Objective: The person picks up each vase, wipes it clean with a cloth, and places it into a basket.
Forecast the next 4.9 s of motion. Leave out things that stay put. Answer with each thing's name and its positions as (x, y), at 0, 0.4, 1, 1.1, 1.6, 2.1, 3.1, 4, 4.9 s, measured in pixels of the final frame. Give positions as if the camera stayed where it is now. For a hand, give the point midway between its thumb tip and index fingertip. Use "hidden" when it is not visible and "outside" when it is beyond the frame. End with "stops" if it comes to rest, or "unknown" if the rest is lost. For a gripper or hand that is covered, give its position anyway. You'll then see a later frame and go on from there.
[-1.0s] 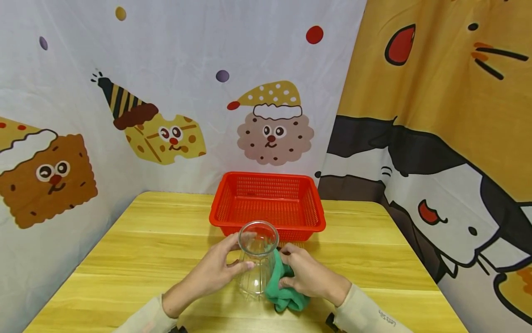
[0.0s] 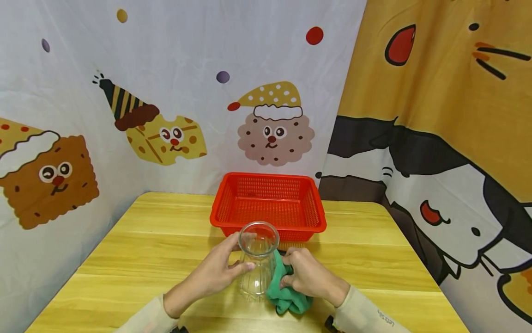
green cloth: (283, 287) (284, 287) (284, 287) (284, 286) (282, 283) (280, 277) (278, 270) stops
right hand: (275, 277) (274, 277) (275, 272) (274, 270) (274, 267) (273, 262) (277, 251) (277, 247) (274, 256)

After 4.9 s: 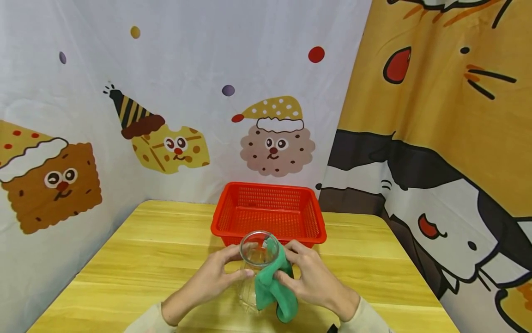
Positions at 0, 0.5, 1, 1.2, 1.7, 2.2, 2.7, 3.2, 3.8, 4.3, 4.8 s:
green cloth: (277, 281) (276, 285) (277, 290) (277, 292) (279, 295) (279, 298) stops
right hand: (274, 265) (272, 272) (274, 276) (274, 276) (274, 278) (274, 280) (275, 283) (274, 284) (273, 283) (273, 279) (274, 276)

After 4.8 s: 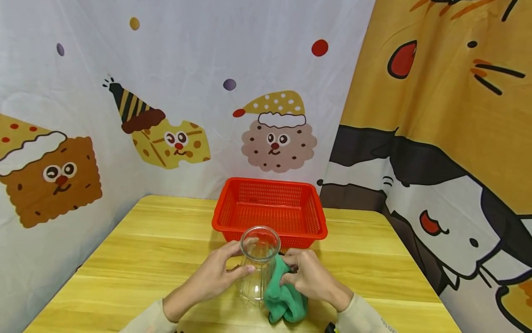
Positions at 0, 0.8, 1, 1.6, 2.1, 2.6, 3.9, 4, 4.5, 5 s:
green cloth: (283, 293) (281, 288) (281, 286) (279, 280) (279, 277) (280, 273) (280, 275) stops
right hand: (275, 273) (275, 267) (275, 266) (276, 261) (276, 257) (279, 250) (275, 260) (274, 261) (276, 268) (277, 270)

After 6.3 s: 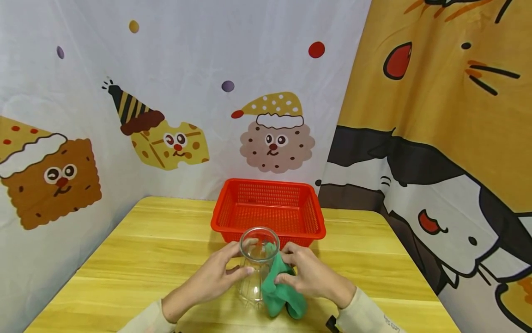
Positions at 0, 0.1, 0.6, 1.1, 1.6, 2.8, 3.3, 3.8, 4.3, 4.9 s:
green cloth: (281, 287) (282, 287) (284, 292) (285, 294) (285, 295) (286, 294) (284, 289) (282, 282) (281, 277) (286, 267)
right hand: (274, 277) (274, 274) (275, 280) (276, 284) (276, 285) (273, 275) (273, 268) (273, 261) (274, 256) (284, 254)

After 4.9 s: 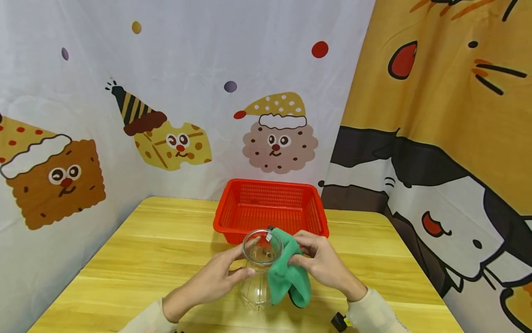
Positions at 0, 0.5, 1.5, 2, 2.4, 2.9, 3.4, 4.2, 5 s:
green cloth: (288, 269) (288, 267) (284, 271) (285, 276) (284, 279) (285, 282) (286, 287) (290, 295) (291, 296)
right hand: (286, 256) (283, 250) (277, 255) (276, 264) (275, 266) (276, 273) (288, 282) (281, 286) (278, 280)

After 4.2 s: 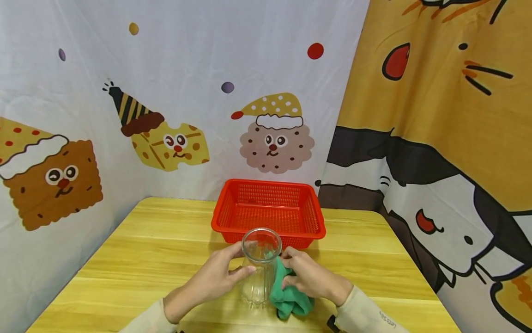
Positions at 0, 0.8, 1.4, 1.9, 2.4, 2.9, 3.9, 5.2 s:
green cloth: (288, 292) (289, 293) (288, 293) (287, 290) (285, 284) (283, 279) (285, 271) (281, 277)
right hand: (278, 284) (276, 278) (274, 275) (276, 268) (276, 271) (272, 260) (280, 248) (276, 264)

